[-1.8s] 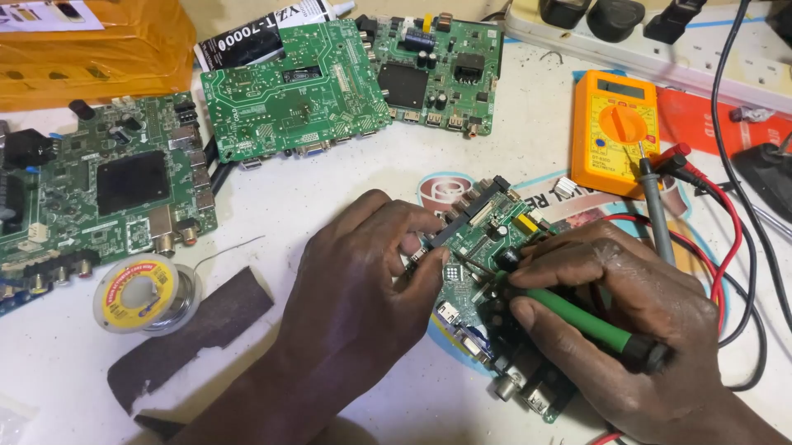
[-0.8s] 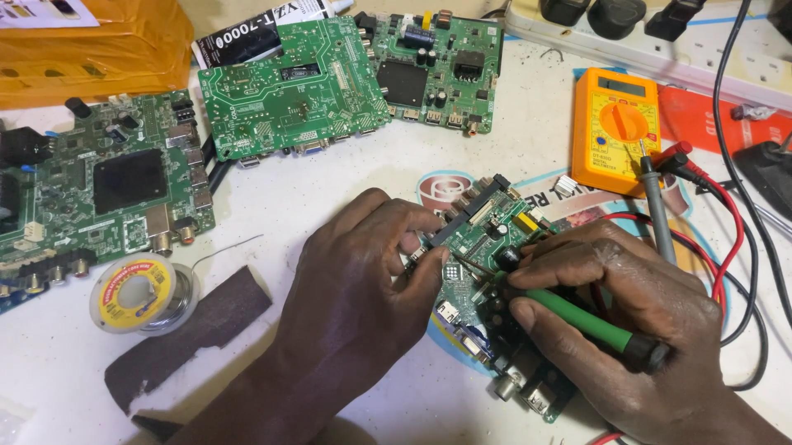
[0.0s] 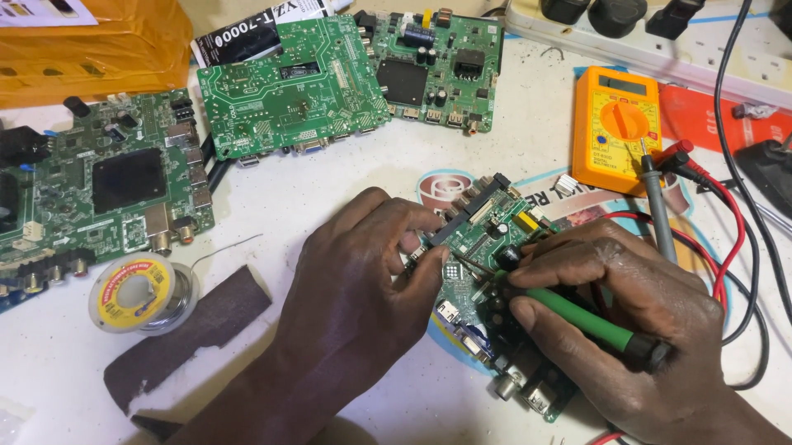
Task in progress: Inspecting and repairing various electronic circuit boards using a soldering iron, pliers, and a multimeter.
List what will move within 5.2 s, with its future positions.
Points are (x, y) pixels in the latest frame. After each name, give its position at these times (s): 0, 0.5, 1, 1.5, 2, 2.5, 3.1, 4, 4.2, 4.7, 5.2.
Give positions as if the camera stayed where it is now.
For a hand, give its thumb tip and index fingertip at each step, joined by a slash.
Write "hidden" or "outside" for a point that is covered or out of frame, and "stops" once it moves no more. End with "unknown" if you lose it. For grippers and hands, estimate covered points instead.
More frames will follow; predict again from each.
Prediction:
green-handled screwdriver: (563, 309) (564, 307) (564, 308) (565, 306) (581, 292) (571, 286) (558, 282) stops
green circuit board with yellow transformer: (510, 300) (509, 301) (509, 301) (510, 300) (507, 311) (450, 336) stops
left hand: (437, 253)/(441, 225) (434, 251)/(441, 224) (434, 251)/(441, 225) (436, 251)/(442, 225) (421, 250)/(444, 224) (425, 258)/(438, 252) (426, 262)/(437, 258) stops
right hand: (516, 298)/(521, 285) (518, 297)/(520, 283) (517, 297)/(519, 283) (519, 296)/(521, 282) (540, 283)/(547, 262) (543, 288)/(543, 266) (527, 284)/(527, 268) stops

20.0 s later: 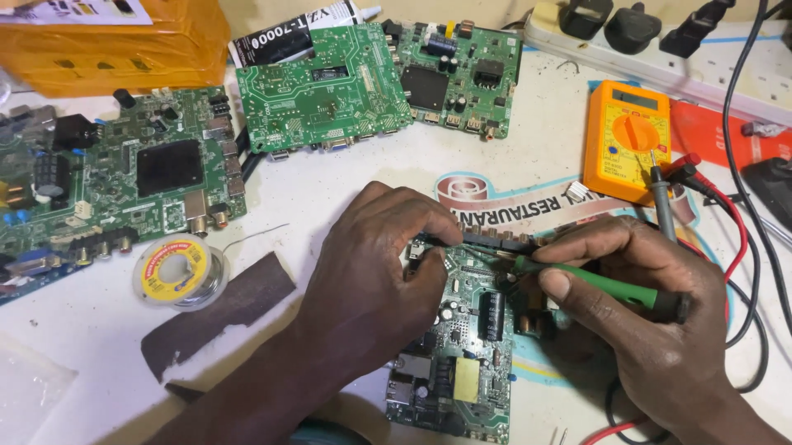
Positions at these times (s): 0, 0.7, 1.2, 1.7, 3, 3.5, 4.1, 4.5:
green-handled screwdriver: (574, 276) (582, 257) (588, 302) (584, 299) (592, 292) (591, 288) stops
green circuit board with yellow transformer: (464, 325) (479, 337) (495, 338) stops
left hand: (428, 257)/(453, 248) (438, 263)/(460, 257) (441, 271)/(473, 263) (441, 272)/(469, 268) (444, 271)/(461, 266) (443, 269)/(459, 267) (442, 269)/(468, 263) (445, 271)/(468, 267)
right hand: (547, 277)/(547, 261) (567, 262)/(556, 240) (554, 301)/(566, 288) (550, 299)/(560, 282) (561, 291)/(570, 275) (562, 284)/(568, 272) (558, 285)/(568, 272) (564, 283)/(571, 271)

